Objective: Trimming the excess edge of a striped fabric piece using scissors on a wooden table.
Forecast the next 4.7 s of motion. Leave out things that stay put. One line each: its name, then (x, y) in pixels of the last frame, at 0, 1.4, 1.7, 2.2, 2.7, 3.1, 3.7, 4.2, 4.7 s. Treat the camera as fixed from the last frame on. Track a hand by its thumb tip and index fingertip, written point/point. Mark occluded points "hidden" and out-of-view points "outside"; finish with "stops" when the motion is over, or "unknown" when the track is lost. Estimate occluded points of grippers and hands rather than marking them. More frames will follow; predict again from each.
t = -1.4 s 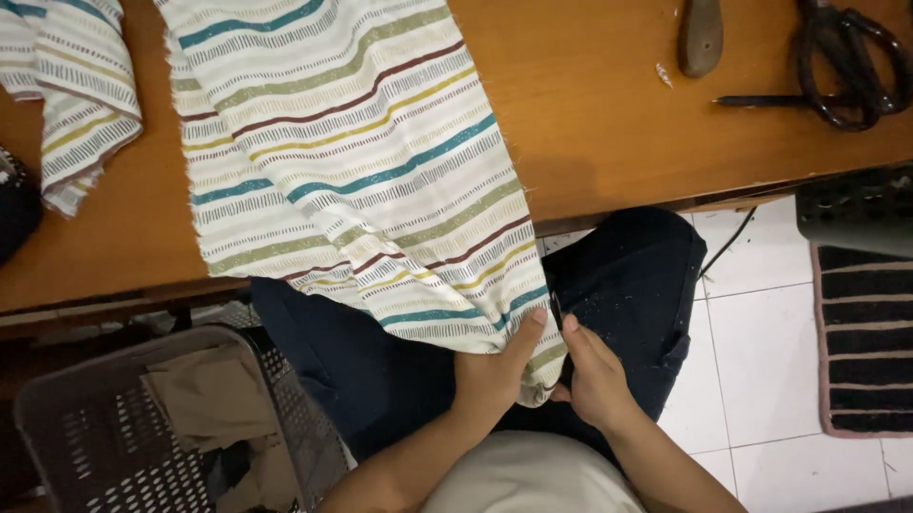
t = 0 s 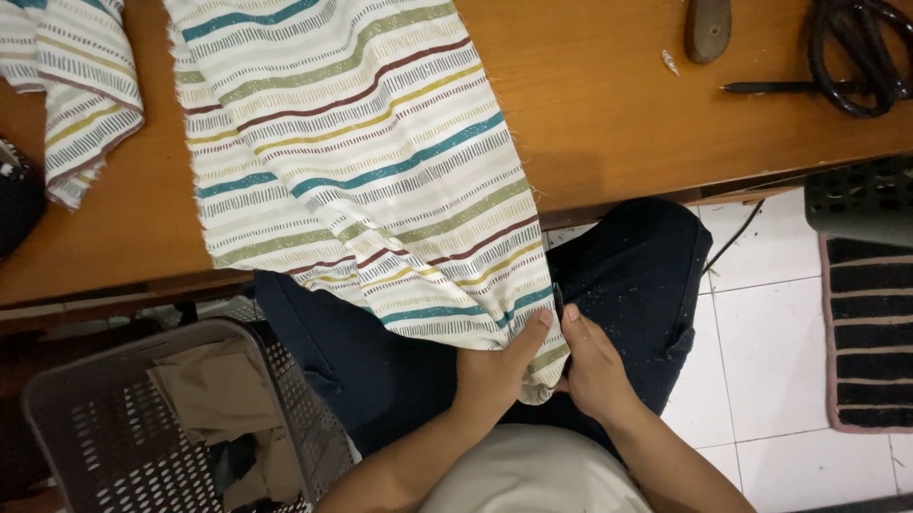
small black thread snips: (559, 302) (556, 286) (559, 297) (556, 290) (556, 288) (554, 284) (550, 270) (543, 258) (544, 261)
left hand: (544, 312)/(511, 263) (548, 320)/(525, 272) (547, 319)/(522, 272) (548, 320)/(523, 269) (550, 322)/(527, 273) (552, 323)/(529, 271) (551, 328)/(530, 278) stops
right hand: (569, 307)/(546, 347) (562, 291)/(537, 314) (568, 295)/(551, 313) (568, 296)/(530, 312) (566, 297)/(526, 317) (566, 292)/(515, 301) (556, 270)/(518, 279) (552, 257)/(509, 272) (550, 255)/(520, 279)

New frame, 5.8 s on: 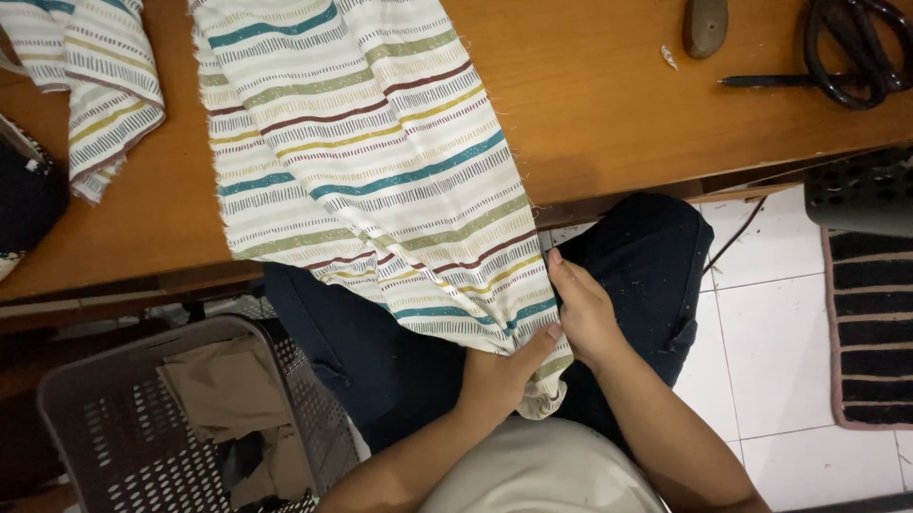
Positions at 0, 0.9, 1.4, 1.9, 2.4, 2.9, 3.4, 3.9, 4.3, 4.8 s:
small black thread snips: (548, 258) (542, 252) (543, 252) (541, 246) (541, 244) (537, 240) (535, 236) (536, 236) (532, 227) (530, 225)
right hand: (553, 253)/(522, 275) (551, 252)/(504, 263) (549, 249)/(517, 270) (548, 243)/(508, 264) (547, 242)/(505, 255) (545, 238)/(513, 263) (539, 232)/(504, 264) (543, 229)/(509, 260) (539, 223)/(510, 260) (536, 218)/(490, 244)

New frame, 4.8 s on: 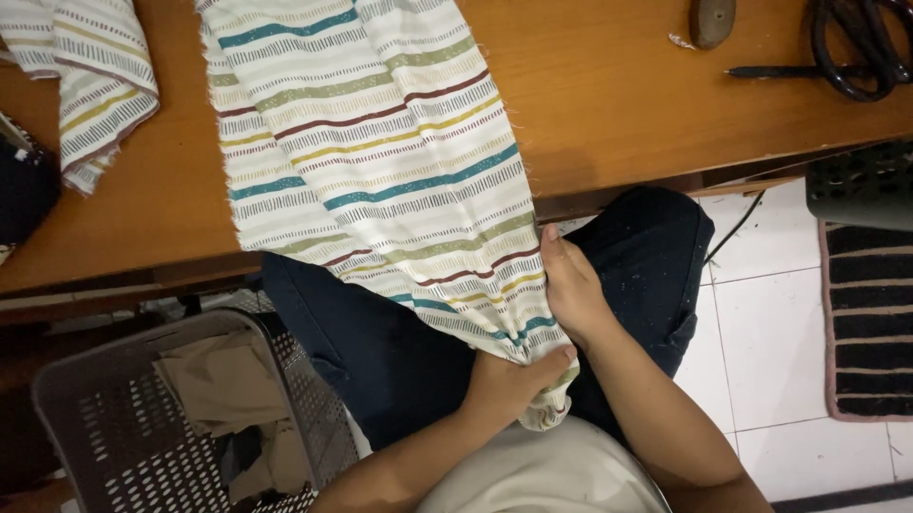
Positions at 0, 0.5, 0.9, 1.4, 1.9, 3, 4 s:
left hand: (568, 350)/(544, 293) (569, 350)/(534, 288) (571, 353)/(539, 293) (570, 353)/(533, 288) (572, 356)/(540, 296) (570, 360)/(544, 308) (578, 371)/(548, 314)
right hand: (548, 225)/(500, 248) (548, 225)/(501, 246) (553, 226)/(538, 264) (552, 217)/(516, 247) (547, 218)/(504, 243) (547, 212)/(527, 253) (545, 213)/(507, 249)

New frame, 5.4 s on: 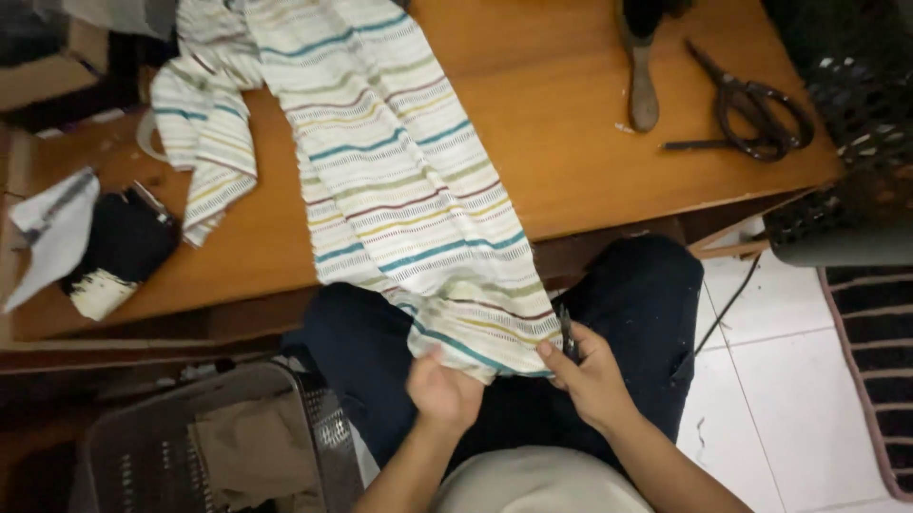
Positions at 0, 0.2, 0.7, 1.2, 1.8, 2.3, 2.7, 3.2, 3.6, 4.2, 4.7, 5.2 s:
striped white fabric: (421, 221) (419, 226) (403, 183) (418, 205) (425, 208) stops
small black thread snips: (568, 335) (567, 345) (572, 403) (629, 388) (571, 376) (567, 377) (566, 367) (565, 368) (565, 368) (567, 361) (563, 358) (562, 356)
left hand: (441, 346)/(453, 297) (407, 307)/(420, 273) (517, 358)/(511, 323) (546, 365)/(512, 311) (549, 359)/(526, 314) (553, 354)/(520, 304) (557, 353)/(518, 302) (553, 354)/(523, 309) stops
right hand: (541, 347)/(533, 333) (539, 355)/(533, 346) (537, 403)/(530, 396) (648, 366)/(602, 368) (577, 355)/(561, 388) (570, 352)/(557, 390) (576, 349)/(551, 392) (574, 349)/(555, 391) (573, 349)/(558, 389) (577, 340)/(559, 384) (571, 334)/(545, 377) (567, 333)/(536, 369)

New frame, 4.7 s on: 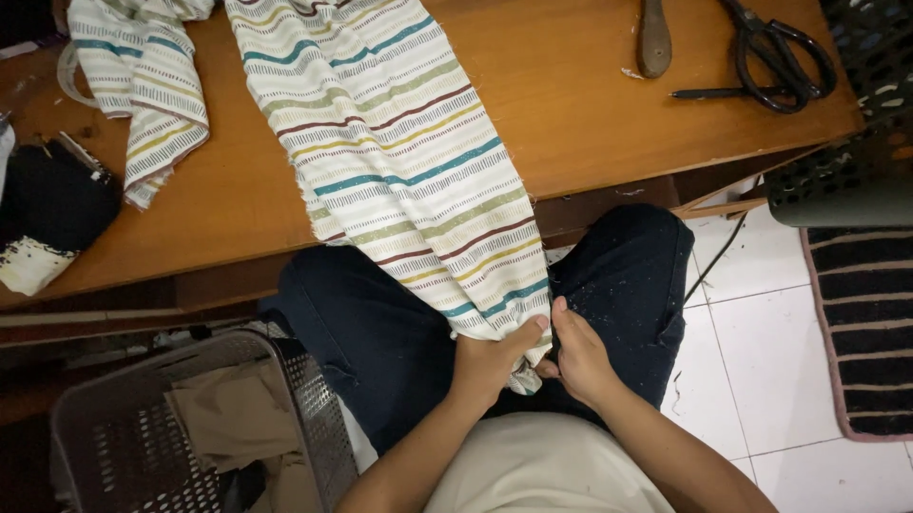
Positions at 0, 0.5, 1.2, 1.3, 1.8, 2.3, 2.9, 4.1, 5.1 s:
small black thread snips: (553, 319) (552, 318) (554, 318) (554, 316) (552, 311) (549, 306) (551, 305) (548, 296) (535, 266)
right hand: (562, 294)/(535, 341) (558, 292)/(525, 332) (570, 293)/(545, 333) (573, 291)/(552, 330) (560, 287)/(539, 330) (558, 284)/(532, 331) (564, 281)/(545, 326) (554, 271)/(529, 315) (543, 246)/(503, 292)

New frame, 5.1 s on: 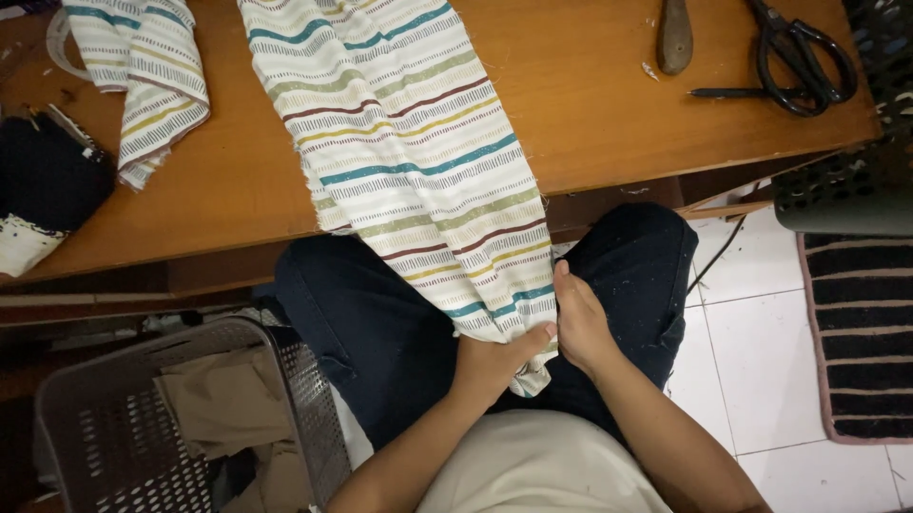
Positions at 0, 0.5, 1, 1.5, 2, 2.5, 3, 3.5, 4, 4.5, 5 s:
small black thread snips: (553, 268) (552, 266) (557, 280) (552, 263) (556, 276) (551, 254) (548, 252) (550, 254) (543, 239) stops
left hand: (547, 333)/(526, 282) (543, 326)/(519, 273) (545, 329)/(519, 273) (550, 323)/(518, 267) (541, 327)/(518, 271) (540, 326)/(517, 273) (545, 332)/(520, 277) (543, 332)/(519, 277) (542, 323)/(512, 267) (540, 325)/(518, 272) (539, 326)/(518, 273)
right hand: (562, 248)/(520, 294) (563, 249)/(513, 285) (563, 255)/(538, 297) (563, 246)/(519, 292) (567, 253)/(538, 296) (559, 238)/(532, 287) (555, 235)/(513, 275) (561, 237)/(528, 276) (551, 219)/(514, 267) (543, 217)/(515, 269) (552, 219)/(512, 265)

